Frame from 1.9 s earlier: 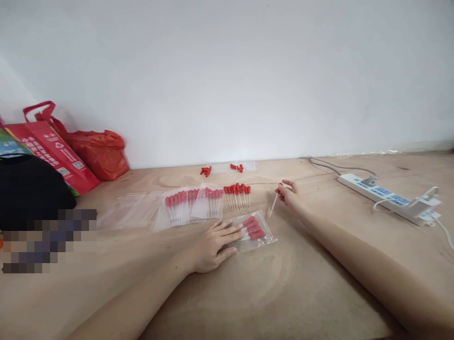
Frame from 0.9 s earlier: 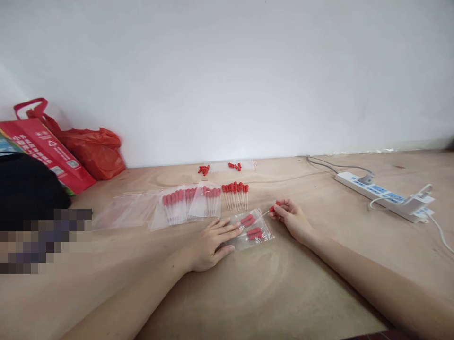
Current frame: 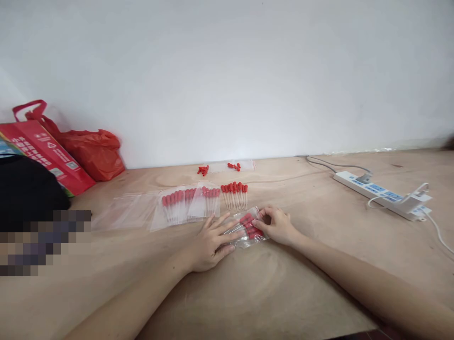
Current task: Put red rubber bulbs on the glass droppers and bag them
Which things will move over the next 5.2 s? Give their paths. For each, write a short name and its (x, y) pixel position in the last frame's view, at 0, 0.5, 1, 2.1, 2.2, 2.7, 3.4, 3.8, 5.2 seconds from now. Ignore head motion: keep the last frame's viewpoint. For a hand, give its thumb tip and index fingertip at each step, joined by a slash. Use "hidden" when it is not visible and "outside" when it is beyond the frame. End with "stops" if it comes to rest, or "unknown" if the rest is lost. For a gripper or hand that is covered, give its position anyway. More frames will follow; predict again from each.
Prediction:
clear zip bag: (241, 231) (225, 246) (185, 198) stops
clear zip bag: hidden hidden hidden (130, 187) (160, 187) (237, 228) (236, 230) (244, 229) (245, 227)
left hand: (232, 247)/(246, 232) (234, 231)/(231, 210) (192, 188)/(179, 178) (129, 197)/(126, 195) (160, 199)/(159, 195) (232, 245)/(237, 229) (227, 239)/(235, 230) (229, 243)/(237, 232) (230, 249)/(236, 223)
right hand: (253, 222)/(258, 223) (235, 219)/(237, 213) (259, 214)/(258, 212) (259, 215)/(257, 214) (258, 215)/(257, 213) (260, 211)/(261, 217) (262, 243)/(252, 241) (253, 192)/(254, 197) (275, 203)/(274, 204)

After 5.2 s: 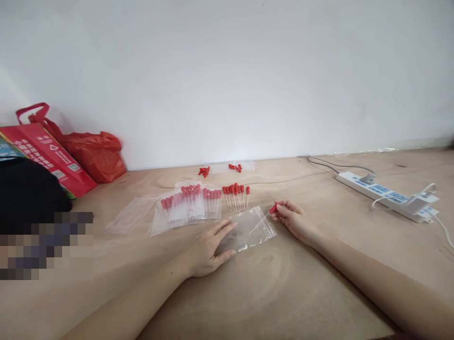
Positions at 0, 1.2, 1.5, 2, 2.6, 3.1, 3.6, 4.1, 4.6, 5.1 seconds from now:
glass dropper with red bulb: (264, 218) (250, 235) (250, 235) (250, 235) (250, 235) hidden hidden hidden hidden hidden
glass dropper with red bulb: (248, 196) (248, 198) (275, 201) (260, 217) (254, 233) hidden hidden hidden hidden hidden
glass dropper with red bulb: hidden hidden hidden hidden (243, 195) (244, 196) (274, 196) (257, 220) (248, 227) hidden
left hand: (232, 251)/(238, 225) (230, 248)/(240, 237) (231, 247)/(239, 235) unknown
right hand: (277, 204)/(276, 205) (247, 189)/(249, 190) (282, 187)/(285, 191) (276, 202)/(279, 203) (260, 223)/(261, 232) (244, 187)/(245, 186) (282, 179)/(283, 185) (271, 214)/(271, 213) (262, 222)/(255, 226) (253, 193)/(253, 197)

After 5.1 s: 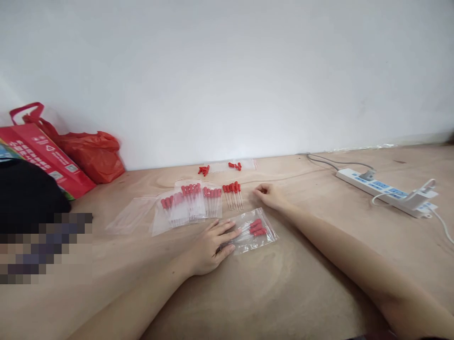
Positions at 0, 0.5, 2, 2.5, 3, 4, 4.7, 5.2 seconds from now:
glass dropper with red bulb: (240, 195) (241, 190) (248, 225) hidden hidden hidden hidden hidden
glass dropper with red bulb: hidden hidden (249, 195) (249, 195) (249, 195) (278, 205) (261, 212) (250, 219)
right hand: (254, 192)/(254, 196) (239, 176)/(240, 181) (259, 218)/(256, 218) (259, 219)/(259, 219) (250, 186)/(250, 187) (291, 190)/(292, 195) (273, 202)/(277, 201) (258, 214)/(260, 211)

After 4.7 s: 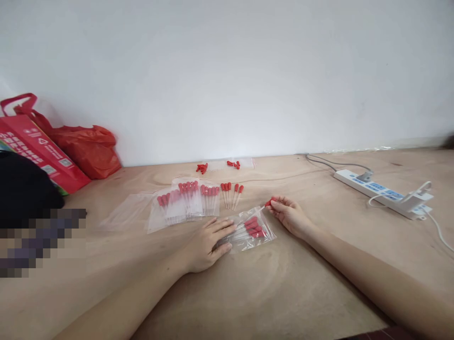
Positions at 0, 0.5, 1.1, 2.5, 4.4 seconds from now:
clear zip bag: (247, 230) (244, 229) (245, 229) (246, 229) (262, 190)
glass dropper with red bulb: (258, 211) (246, 218) (243, 222) hidden hidden
left hand: (231, 245)/(239, 229) (231, 244)/(238, 224) (231, 245)/(239, 226) (231, 244)/(239, 227) (127, 197)/(132, 199)
right hand: (271, 202)/(274, 201) (255, 213)/(257, 210) (253, 214)/(254, 214) (261, 230)/(256, 218) (272, 198)/(276, 202)

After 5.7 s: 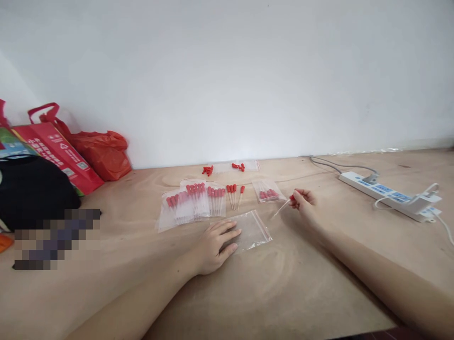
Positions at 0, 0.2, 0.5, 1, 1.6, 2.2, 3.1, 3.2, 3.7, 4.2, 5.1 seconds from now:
clear zip bag: (244, 231) (244, 231) (244, 231) (245, 231) (248, 230) (251, 229) stops
glass dropper with red bulb: (283, 207) (277, 210) (274, 211) (256, 223) (251, 230) (253, 231) (253, 235) (253, 235) (253, 235) (253, 235) hidden
glass dropper with red bulb: (240, 195) (240, 195) (240, 195) (240, 195) (240, 195) (240, 195) (240, 195) (240, 195) (268, 184) (282, 208) (254, 230)
left hand: (235, 245)/(242, 233) (235, 245)/(243, 232) (235, 245)/(243, 232) (236, 245)/(242, 223) (236, 243)/(240, 223) (235, 252)/(240, 233) (235, 252)/(242, 237) (235, 252)/(241, 237) (233, 253)/(241, 238) (234, 251)/(242, 237) (235, 251)/(241, 225)
right hand: (292, 190)/(294, 191) (288, 195)/(291, 196) (283, 197)/(286, 199) (266, 221)/(268, 218) (264, 226)/(263, 223) (266, 230)/(260, 229) (256, 195)/(258, 196) (247, 190)/(249, 191) (266, 175)/(268, 177) (291, 189)/(295, 192) (266, 226)/(265, 224)

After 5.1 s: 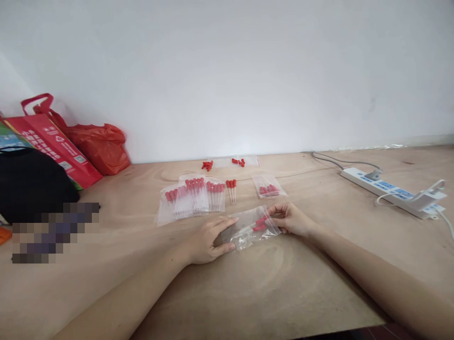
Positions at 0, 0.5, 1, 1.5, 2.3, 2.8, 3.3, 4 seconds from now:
glass dropper with red bulb: (235, 190) (235, 190) (257, 194) (282, 199) (264, 209) (255, 219) (248, 223) hidden
right hand: (265, 222)/(264, 220) (256, 191)/(256, 195) unknown

